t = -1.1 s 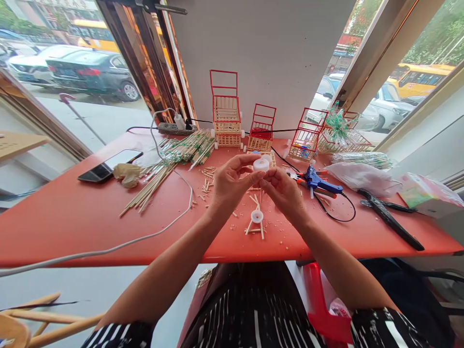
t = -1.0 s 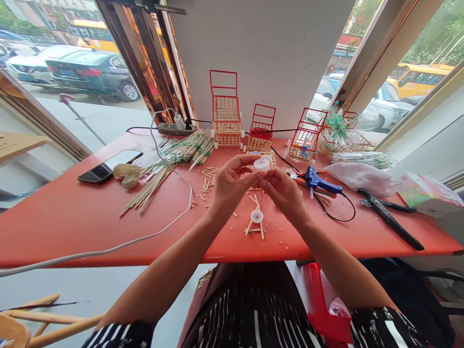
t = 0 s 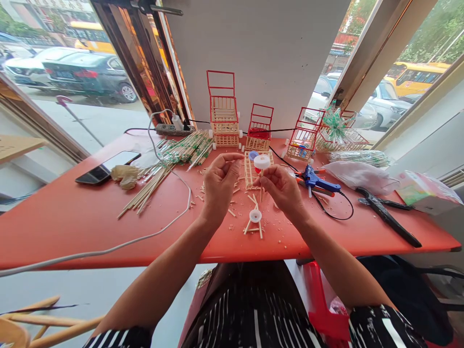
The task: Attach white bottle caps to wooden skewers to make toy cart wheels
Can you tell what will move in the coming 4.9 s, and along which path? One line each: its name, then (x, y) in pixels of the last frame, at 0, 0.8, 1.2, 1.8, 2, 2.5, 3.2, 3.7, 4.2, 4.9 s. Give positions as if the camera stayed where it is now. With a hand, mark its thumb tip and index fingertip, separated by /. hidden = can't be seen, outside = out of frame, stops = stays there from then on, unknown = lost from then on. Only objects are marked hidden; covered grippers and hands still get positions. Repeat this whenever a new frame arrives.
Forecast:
white bottle cap on a wooden skewer: (262, 162) (264, 160) (267, 159) (268, 159) (271, 157) (265, 161) (257, 168) stops
left hand: (243, 161)/(244, 159) (229, 150)/(229, 160) (238, 155)/(239, 157) (255, 169)/(257, 169) (261, 174)/(259, 173) (257, 166)/(253, 153) (261, 172)/(264, 157) (261, 173)/(260, 159) (260, 171)/(258, 160) (246, 157)/(254, 155)
right hand: (259, 177)/(263, 177) (261, 176)/(264, 176) (264, 173)/(266, 175) (264, 172)/(265, 174) (265, 172)/(267, 173) (260, 176)/(263, 178) (254, 182)/(255, 183) stops

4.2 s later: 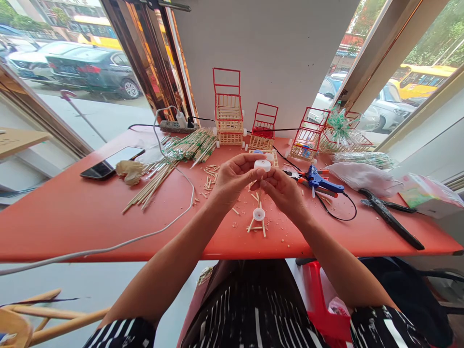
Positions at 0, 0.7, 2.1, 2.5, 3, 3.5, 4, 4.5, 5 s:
white bottle cap on a wooden skewer: (262, 166) (265, 165) (271, 161) (270, 161) (270, 161) (270, 161) (267, 163) (266, 164) (263, 166)
left hand: (268, 169)/(264, 159) (253, 155)/(261, 153) (247, 161)/(247, 161) (255, 161)/(251, 161) (253, 163)/(249, 166) (250, 156)/(249, 167) (267, 166)/(263, 152) (268, 171)/(264, 159) (266, 170)/(265, 160)
right hand: (259, 180)/(260, 181) (261, 180)/(263, 181) (265, 175)/(268, 177) (264, 176)/(268, 177) (265, 176)/(269, 177) (265, 175)/(269, 177) (262, 177)/(265, 178) stops

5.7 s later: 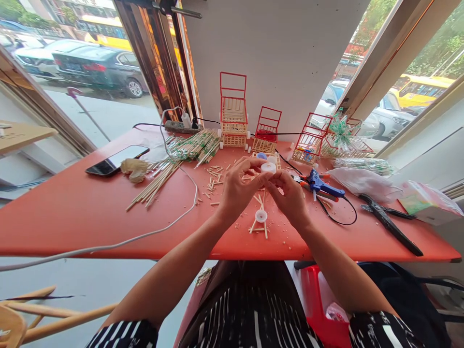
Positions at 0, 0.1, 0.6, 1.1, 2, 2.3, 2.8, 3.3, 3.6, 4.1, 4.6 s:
left hand: (271, 172)/(268, 166) (271, 172)/(270, 166) (273, 173)/(267, 160) (261, 166)/(263, 165) (272, 174)/(269, 168) (271, 175)/(270, 169) (268, 175)/(268, 169) (272, 177)/(268, 159) (270, 174)/(269, 163) (268, 174)/(269, 166) (270, 172)/(265, 156)

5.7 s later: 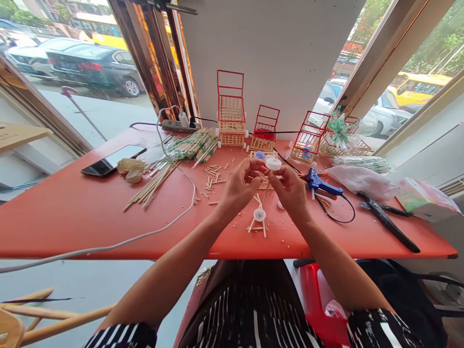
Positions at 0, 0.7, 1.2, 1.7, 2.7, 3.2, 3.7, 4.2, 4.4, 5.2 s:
white bottle cap on a wooden skewer: (273, 164) (271, 167) (275, 166) (269, 170) (265, 171) (267, 169) (266, 172) (269, 172) (269, 177) (287, 215)
left hand: (260, 180)/(265, 166) (270, 181)/(268, 165) (269, 180)/(269, 165) (273, 176)/(269, 161) (271, 176)/(267, 168) (271, 175)/(266, 158) (271, 174)/(268, 168) (247, 153)/(257, 156) (241, 149)/(253, 157) (235, 152)/(250, 157)
right hand: (269, 174)/(269, 177) (267, 175)/(267, 177) (270, 174)/(269, 175) (265, 176)/(266, 180) (263, 178)/(264, 181) (264, 176)/(265, 179) (262, 177)/(263, 181) (265, 178)/(265, 181) (265, 182)/(266, 187) (292, 223)/(271, 224)

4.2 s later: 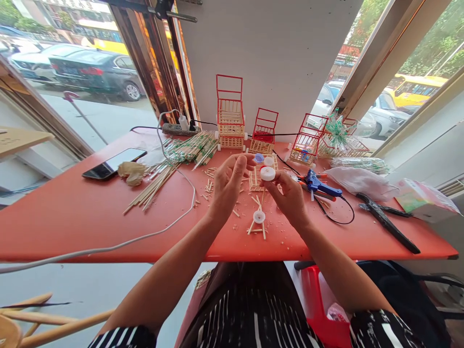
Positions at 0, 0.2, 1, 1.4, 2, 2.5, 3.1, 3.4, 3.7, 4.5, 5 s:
white bottle cap on a wooden skewer: (268, 174) (268, 179) (285, 216) (284, 197) (278, 172) (273, 172) (274, 173) (277, 173) stops
left hand: (245, 156)/(256, 159) (239, 152)/(252, 159) (234, 155)/(249, 159) (254, 164)/(262, 163) (286, 174)/(281, 167) (277, 173)/(275, 169) (279, 174)/(277, 169) (284, 179)/(278, 160) (281, 180)/(278, 160) (277, 175)/(278, 167) (279, 177)/(279, 165)
right hand: (264, 180)/(264, 183) (264, 184)/(265, 189) (289, 224)/(269, 226) (282, 195)/(279, 199) (275, 177)/(276, 180) (271, 177)/(270, 181) stops

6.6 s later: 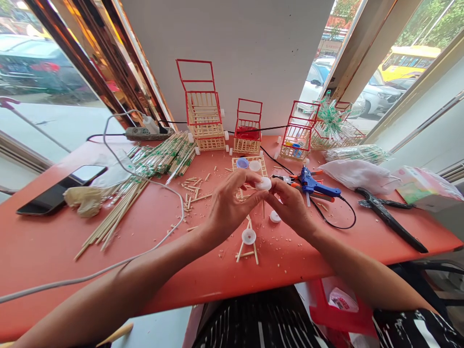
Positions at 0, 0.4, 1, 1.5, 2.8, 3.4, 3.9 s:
white bottle cap on a wooden skewer: (263, 184) (264, 184) (264, 183) (266, 183) (265, 183) (272, 179) (282, 173)
left hand: (266, 189)/(262, 185) (267, 190)/(261, 174) (267, 191)/(259, 175) (270, 191)/(257, 161) (267, 190)/(263, 171) (260, 183)/(249, 178) (247, 189)/(233, 187)
right hand: (261, 192)/(259, 191) (261, 192)/(260, 191) (262, 191)/(260, 191) (261, 191)/(261, 189) (262, 191)/(260, 190) (269, 187)/(266, 189) (279, 181)/(276, 181)

